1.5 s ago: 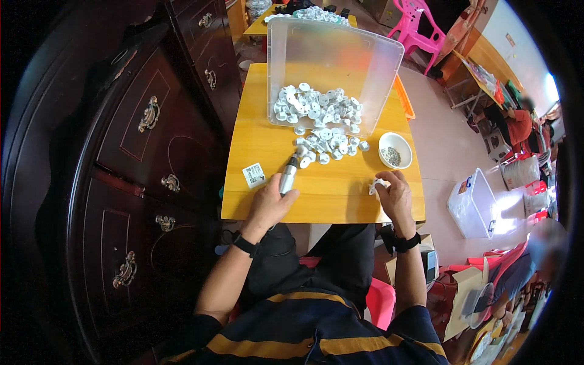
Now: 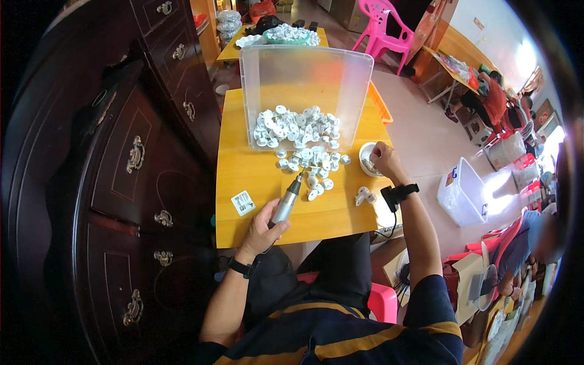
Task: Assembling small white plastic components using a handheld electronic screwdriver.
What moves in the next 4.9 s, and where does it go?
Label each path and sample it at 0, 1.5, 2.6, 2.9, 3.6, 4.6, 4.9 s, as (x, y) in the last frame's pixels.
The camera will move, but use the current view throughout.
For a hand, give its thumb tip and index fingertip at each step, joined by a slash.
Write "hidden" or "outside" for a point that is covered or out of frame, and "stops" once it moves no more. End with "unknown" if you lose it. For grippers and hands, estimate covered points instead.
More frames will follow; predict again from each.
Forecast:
silver electric screwdriver: (287, 203) (289, 209) (290, 208) (290, 208) (278, 203) (233, 214) (246, 216)
small white plastic component: hidden hidden hidden hidden (311, 197) (323, 193) (322, 196)
left hand: (289, 222)/(282, 201) (290, 227)/(285, 204) (290, 228)/(287, 206) (290, 227)/(287, 204) (281, 221)/(277, 205) (240, 225)/(236, 218) (251, 232)/(245, 221)
right hand: (374, 154)/(375, 154) (314, 170)/(314, 167) (315, 170)/(314, 166) (329, 181)/(330, 176) (314, 197)/(318, 190) (325, 195)/(327, 185) (320, 196)/(320, 189)

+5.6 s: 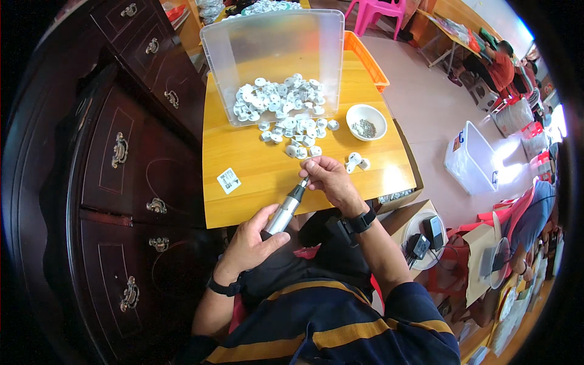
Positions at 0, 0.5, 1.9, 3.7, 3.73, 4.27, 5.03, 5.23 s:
silver electric screwdriver: (287, 210) (285, 209) (307, 214) (301, 206) (301, 206) (304, 211) (309, 215) (310, 214)
left hand: (287, 235)/(281, 206) (288, 234)/(281, 206) (309, 238)/(301, 210) (302, 234)/(294, 206) (302, 234)/(293, 206) (306, 237)/(297, 208) (313, 240)/(302, 210) (313, 238)/(303, 210)
right hand: (310, 160)/(303, 165) (333, 160)/(324, 153) (348, 150)/(347, 136) (329, 166)/(324, 166) (329, 166)/(324, 166) (330, 169)/(328, 166) (336, 171)/(335, 167) (337, 171)/(336, 167)

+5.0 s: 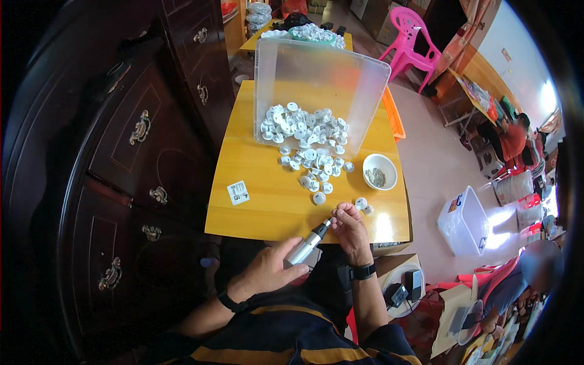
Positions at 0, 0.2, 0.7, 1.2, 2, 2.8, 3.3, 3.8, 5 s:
silver electric screwdriver: (308, 245) (309, 245) (312, 242) (293, 230) (299, 238) (299, 238) (298, 237) (304, 237) (299, 240)
small white plastic component: (318, 198) (318, 198) (318, 198) (320, 198) (323, 205) (322, 206) (320, 208) (323, 208) (384, 203)
left hand: (306, 269)/(302, 239) (306, 267)/(303, 239) (310, 267)/(307, 245) (295, 255)/(289, 232) (300, 258)/(294, 236) (300, 258)/(295, 236) (297, 254)/(296, 239) (299, 255)/(303, 243) (298, 260)/(297, 243)
right hand: (341, 210)/(340, 206) (341, 211)/(341, 206) (340, 206)/(336, 199) (320, 200)/(325, 192) (322, 205)/(323, 198) (320, 206)/(323, 200) (319, 209)/(321, 204) (321, 209)/(325, 205) (383, 203)/(386, 194)

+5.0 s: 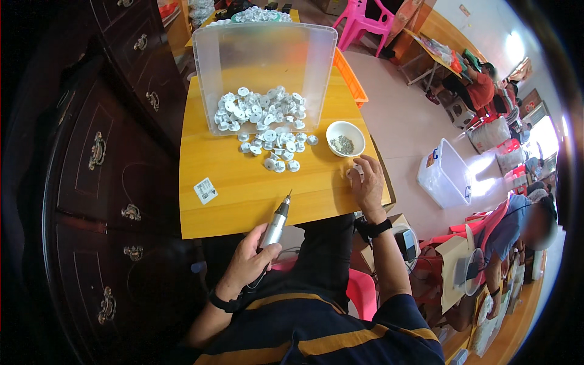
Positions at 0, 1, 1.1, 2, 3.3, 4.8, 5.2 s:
small white plastic component: (294, 166) (294, 166) (294, 166) (294, 166) (294, 166) (293, 184) (292, 184)
right hand: (356, 170)/(357, 161) (333, 144)/(335, 143) (333, 144)/(335, 142) (319, 160)/(317, 160) (295, 176)/(291, 170) (292, 185)/(290, 181) (291, 185)/(290, 181)

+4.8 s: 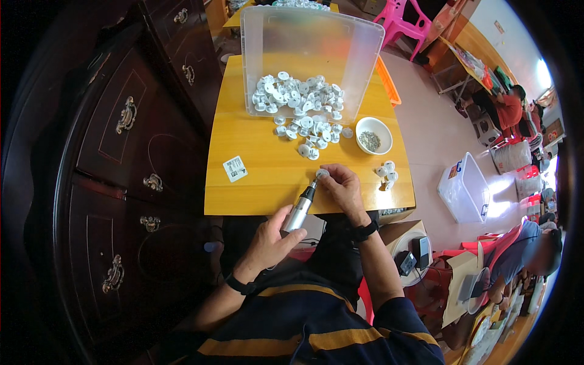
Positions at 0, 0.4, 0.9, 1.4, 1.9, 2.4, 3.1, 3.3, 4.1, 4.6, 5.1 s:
small white plastic component: (322, 173) (322, 173) (321, 174) (321, 176) (323, 177) (380, 170) hidden hidden hidden hidden hidden
right hand: (321, 174)/(320, 170) (320, 174)/(320, 170) (320, 176)/(319, 171) (320, 177)/(319, 172) (323, 177)/(321, 173) (376, 170)/(377, 167) (369, 143)/(372, 141) (369, 142)/(372, 141) (369, 143)/(372, 142) (372, 132)/(376, 131) (340, 157)/(337, 157)

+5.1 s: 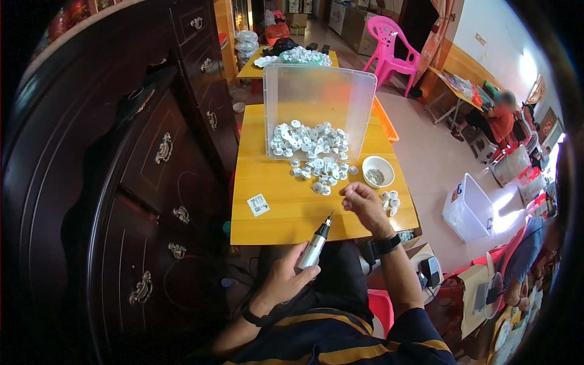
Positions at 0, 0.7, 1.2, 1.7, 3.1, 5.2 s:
silver electric screwdriver: (315, 246) (318, 252) (318, 250) (304, 242) (312, 245) (316, 243)
small white plastic component: (325, 190) (325, 190) (325, 190) (325, 190) (340, 204) (335, 213)
left hand: (319, 269)/(312, 247) (324, 273)/(317, 250) (320, 269)/(317, 249) (309, 262)/(302, 243) (317, 263)/(307, 245) (318, 258)/(316, 244)
right hand: (349, 190)/(346, 191) (342, 211)/(341, 208) (340, 211)/(337, 207) (327, 198)/(330, 184) (338, 203)/(339, 200) (331, 215)/(331, 210)

